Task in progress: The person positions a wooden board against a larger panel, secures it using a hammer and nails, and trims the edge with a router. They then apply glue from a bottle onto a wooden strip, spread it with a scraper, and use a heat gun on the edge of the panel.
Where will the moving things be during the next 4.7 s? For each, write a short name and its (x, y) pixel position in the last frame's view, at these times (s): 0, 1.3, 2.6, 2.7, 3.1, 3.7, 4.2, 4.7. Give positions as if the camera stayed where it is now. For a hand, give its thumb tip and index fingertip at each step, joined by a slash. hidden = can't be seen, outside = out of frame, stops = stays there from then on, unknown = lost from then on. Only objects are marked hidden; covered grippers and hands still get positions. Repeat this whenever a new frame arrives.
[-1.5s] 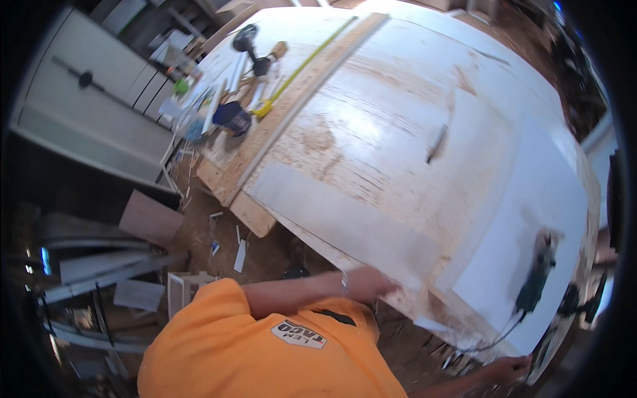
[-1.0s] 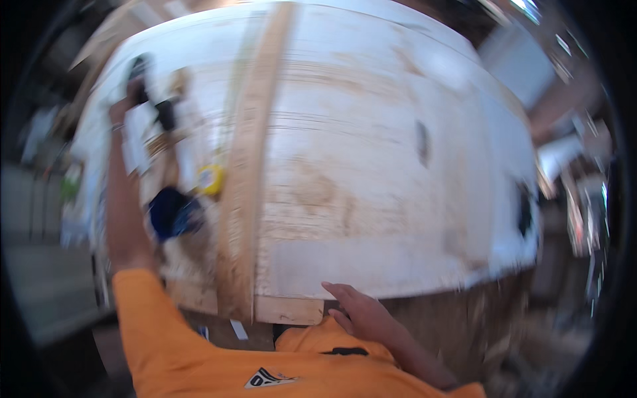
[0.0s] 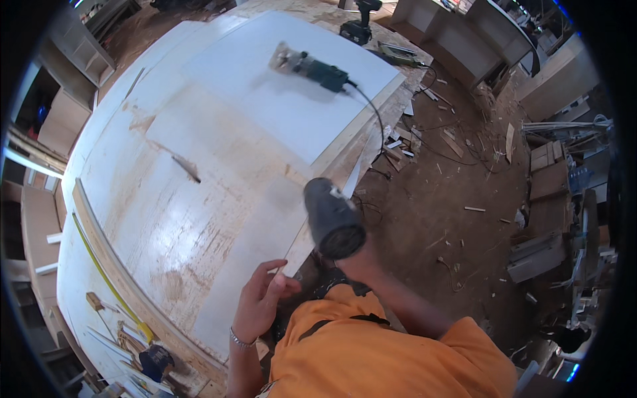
black cordless heat gun: (333, 219) (196, 218) (166, 238) stops
plastic bottle of yellow glue: outside outside outside (110, 397) (95, 362) (234, 382) (207, 380) (177, 378)
white glue-stained scraper: hidden hidden outside (94, 395) (98, 344) (298, 308) (323, 334) (305, 373)
left hand: (283, 272)/(287, 264) (242, 321)/(242, 321) (106, 385)/(100, 388) (96, 379)/(86, 380) (108, 380)/(85, 372) (243, 384)/(217, 347) (222, 388)/(180, 345) (197, 390)/(163, 350)
right hand: (327, 249)/(334, 222) (206, 227)/(199, 217) (289, 331)/(297, 327) (220, 355)/(225, 347) outside/(92, 387) (327, 287)/(330, 276) (348, 314)/(351, 290) (306, 341)/(293, 332)

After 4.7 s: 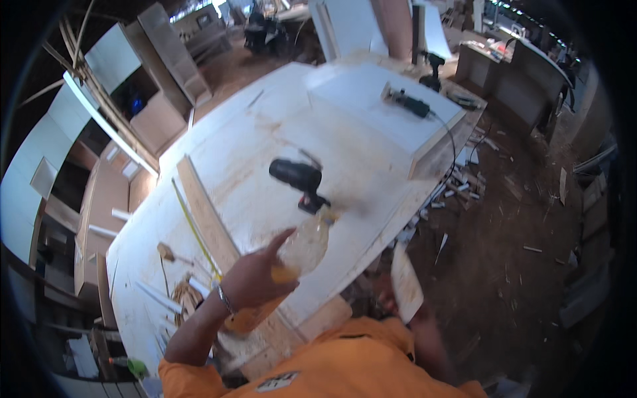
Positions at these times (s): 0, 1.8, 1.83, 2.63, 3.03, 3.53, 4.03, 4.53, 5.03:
plastic bottle of yellow glue: (284, 267) (277, 250) (278, 250) (302, 267) (275, 239) (269, 216) (267, 222) stops
white glue-stained scraper: (405, 284) (381, 249) (381, 248) (385, 222) (374, 265) (433, 259) (495, 206) (425, 213) (423, 213)
long white laminate strip: (358, 234) (358, 234) (358, 234) (358, 234) (358, 234) (358, 234) (365, 227) (382, 232) (381, 231)
left hand: (296, 288)/(289, 232) (269, 258)/(312, 232) (269, 258)/(311, 231) (303, 290)/(299, 243) (290, 249)/(272, 227) (283, 223)/(263, 215) (368, 249)/(347, 222) (379, 264)/(371, 232) (380, 264)/(372, 233)
right hand: (398, 283)/(384, 280) (379, 256)/(372, 239) (379, 255)/(372, 239) (395, 230)/(389, 213) (396, 273)/(387, 254) (450, 265)/(447, 251) (502, 213)/(499, 205) (432, 228)/(416, 222) (429, 228)/(414, 222)

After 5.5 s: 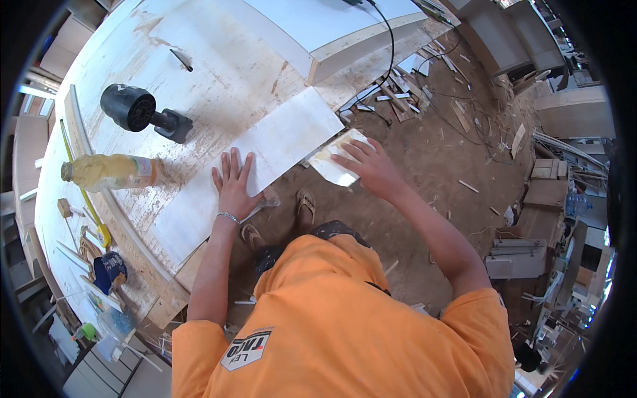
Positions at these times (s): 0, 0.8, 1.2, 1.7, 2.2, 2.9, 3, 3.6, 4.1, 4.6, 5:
white glue-stained scraper: (340, 157) (317, 168) (299, 164) (271, 186) (269, 201) (285, 216) (288, 224) (253, 236) (253, 247) (264, 246) (273, 227)
long white laminate strip: (249, 171) (251, 171) (247, 178) (240, 178) (244, 183) (263, 173) (262, 173) (271, 174) (271, 174) (275, 172) (280, 167)
left hand: (262, 193)/(250, 153) (263, 192)/(250, 153) (267, 196)/(249, 156) (217, 188)/(207, 165) (239, 188)/(227, 171) (237, 175)/(240, 163) (239, 173)/(243, 162) (261, 162)/(263, 151) stops
right hand: (360, 171)/(335, 157) (329, 177)/(311, 168) (318, 174)/(294, 163) (284, 193)/(264, 184) (293, 209)/(260, 200) (304, 224)/(276, 216) (304, 232)/(282, 225) (267, 245)/(249, 237) (267, 257)/(244, 246) (278, 257)/(256, 247) (283, 239)/(268, 230)

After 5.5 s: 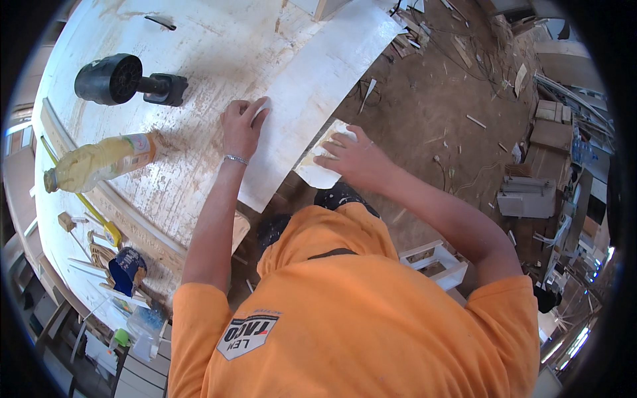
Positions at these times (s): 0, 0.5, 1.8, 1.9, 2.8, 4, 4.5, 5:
black cordless heat gun: (123, 82) (123, 82) (123, 82) (123, 82) (123, 82) (281, 192) (285, 168) (412, 50)
plastic bottle of yellow glue: (104, 162) (104, 162) (93, 151) (91, 151) (119, 173) (114, 156) stops
white glue-stained scraper: (325, 155) (345, 146) (47, 172) (57, 158) (57, 199) (58, 185) stops
long white laminate strip: (309, 98) (313, 97) (217, 157) (217, 157) (217, 157) (245, 130) (275, 119) (278, 115)
left hand: (266, 112)/(265, 101) (267, 111)/(266, 99) (94, 147)/(67, 145) (94, 149)/(66, 147) (100, 158)/(84, 151) (198, 168)/(188, 155) (204, 173)/(195, 162) (202, 174)/(194, 163)
right hand: (339, 164)/(319, 159) (361, 152)/(339, 150) (63, 152)/(47, 159) (69, 143)/(51, 155) (77, 176)/(54, 203) (291, 211)/(296, 185) (291, 183)/(298, 143) (395, 52)/(399, 59)

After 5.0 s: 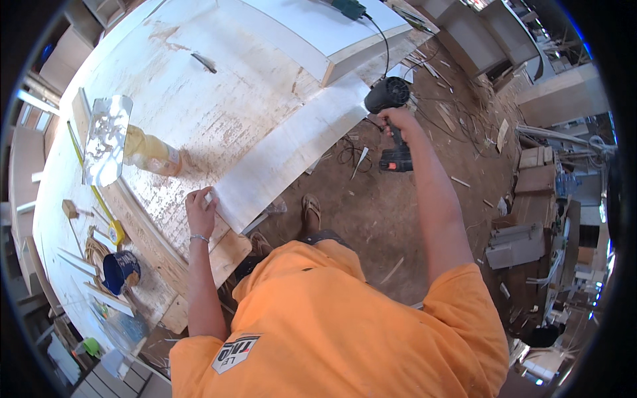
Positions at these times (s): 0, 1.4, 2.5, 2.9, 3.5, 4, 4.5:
black cordless heat gun: (390, 109) (289, 195) (317, 161) (337, 142) (299, 183) (172, 226) (158, 228)
long white laminate strip: (292, 149) (251, 179) (265, 164) (277, 158) (274, 158) (230, 200) (230, 200)
left hand: (215, 201)/(210, 189) (222, 194)/(217, 186) (219, 199)/(212, 190) (218, 200)/(211, 191) (217, 199)/(208, 189) (176, 239)/(174, 233) (160, 293)/(163, 291)
right hand: (379, 114)/(382, 120) (288, 209)/(295, 198) (318, 174)/(325, 174) (335, 156)/(339, 156) (306, 199)/(310, 190) (186, 245)/(181, 233) (178, 242)/(162, 236)

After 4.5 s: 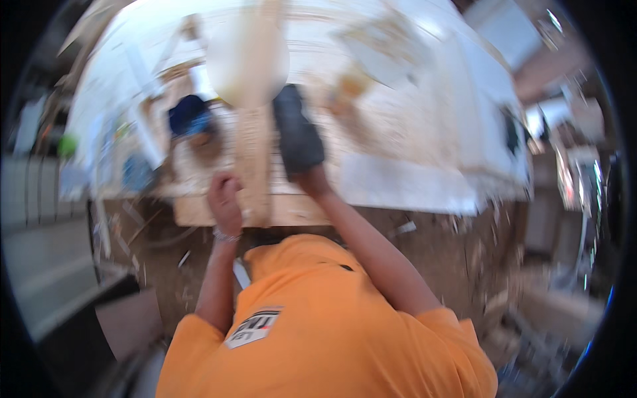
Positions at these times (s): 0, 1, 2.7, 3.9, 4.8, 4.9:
black cordless heat gun: (298, 134) (260, 133) stops
long white laminate strip: (406, 186) (452, 195) (513, 216) (470, 211) (523, 189) (522, 188)
left hand: (231, 179)/(237, 181) (392, 157)/(383, 150) (380, 151)/(380, 142) (404, 184)/(395, 175) (431, 169)/(420, 165) (430, 168)/(419, 165)
right hand: (289, 160)/(286, 142) (429, 211)/(422, 201) (519, 250)/(521, 246) (529, 174)/(526, 173) (518, 193)/(518, 190) (518, 191)/(518, 189)

